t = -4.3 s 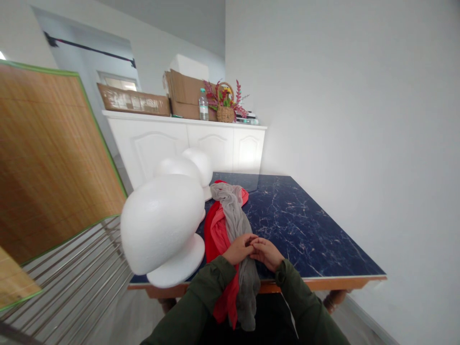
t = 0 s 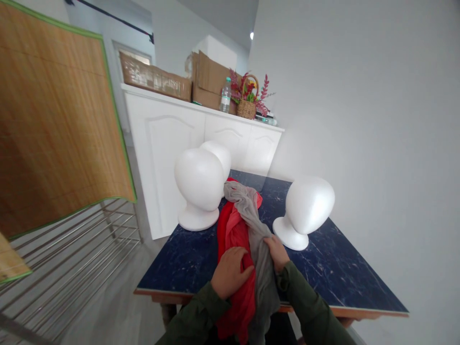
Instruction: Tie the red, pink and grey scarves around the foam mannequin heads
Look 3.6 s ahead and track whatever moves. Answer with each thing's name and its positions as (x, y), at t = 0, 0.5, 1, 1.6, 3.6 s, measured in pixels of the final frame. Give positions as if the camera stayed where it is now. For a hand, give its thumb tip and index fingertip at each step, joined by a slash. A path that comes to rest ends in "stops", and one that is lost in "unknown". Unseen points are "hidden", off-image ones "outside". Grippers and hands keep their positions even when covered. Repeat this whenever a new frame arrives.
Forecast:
grey scarf: (260, 244) (292, 252) (307, 265) (336, 253) (316, 256)
left hand: (251, 269)/(250, 255) (250, 262)/(249, 245) (256, 207)/(257, 206) (280, 193)/(281, 184) (287, 204)/(289, 215)
right hand: (265, 238)/(260, 237) (317, 252)/(301, 253) (337, 288)/(320, 270) (362, 267)/(347, 253) (318, 231)/(312, 230)

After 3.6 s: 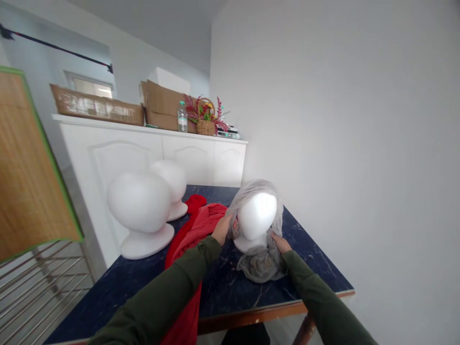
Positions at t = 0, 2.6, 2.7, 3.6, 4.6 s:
grey scarf: (262, 257) (239, 244) (236, 245) (238, 244) (247, 241)
right hand: (271, 232)/(268, 231) (248, 254)/(251, 251) (248, 254)/(252, 249) (256, 259)/(256, 260) (276, 236)/(276, 238)

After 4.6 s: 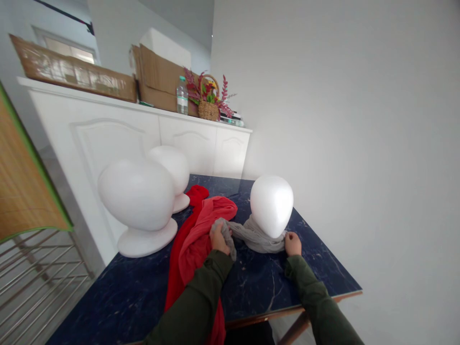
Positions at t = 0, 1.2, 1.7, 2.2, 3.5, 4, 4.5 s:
white foam mannequin head: (271, 207) (273, 201) hidden hidden (289, 184) stops
grey scarf: (255, 238) (262, 237) (265, 216) hidden (272, 218) stops
pink scarf: (201, 238) (201, 238) (201, 238) (201, 238) (206, 266) (274, 306) (263, 331)
right hand: (285, 234)/(284, 235) (280, 229)/(277, 229) unknown

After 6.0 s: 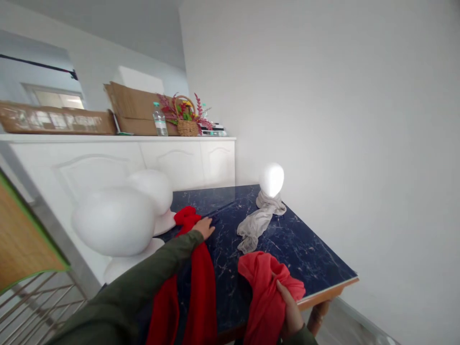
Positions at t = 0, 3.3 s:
pink scarf: (267, 289) outside
red scarf: (200, 273) (151, 314)
left hand: (214, 229)/(213, 222) outside

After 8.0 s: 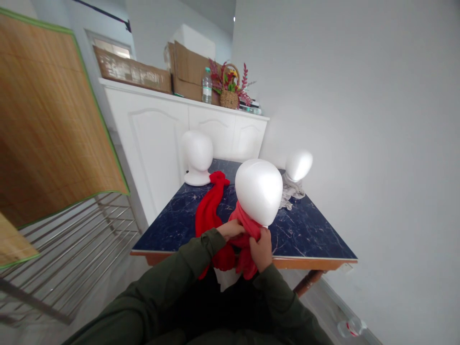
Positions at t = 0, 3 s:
pink scarf: (247, 236) (293, 204)
red scarf: (210, 209) (219, 226)
right hand: (253, 237)/(252, 231) (296, 215)/(311, 217)

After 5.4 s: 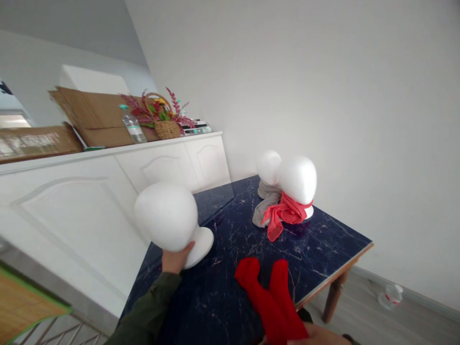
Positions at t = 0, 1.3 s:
white foam mannequin head: (170, 220) (217, 272)
red scarf: (273, 302) outside
left hand: (192, 241)/(178, 233) outside

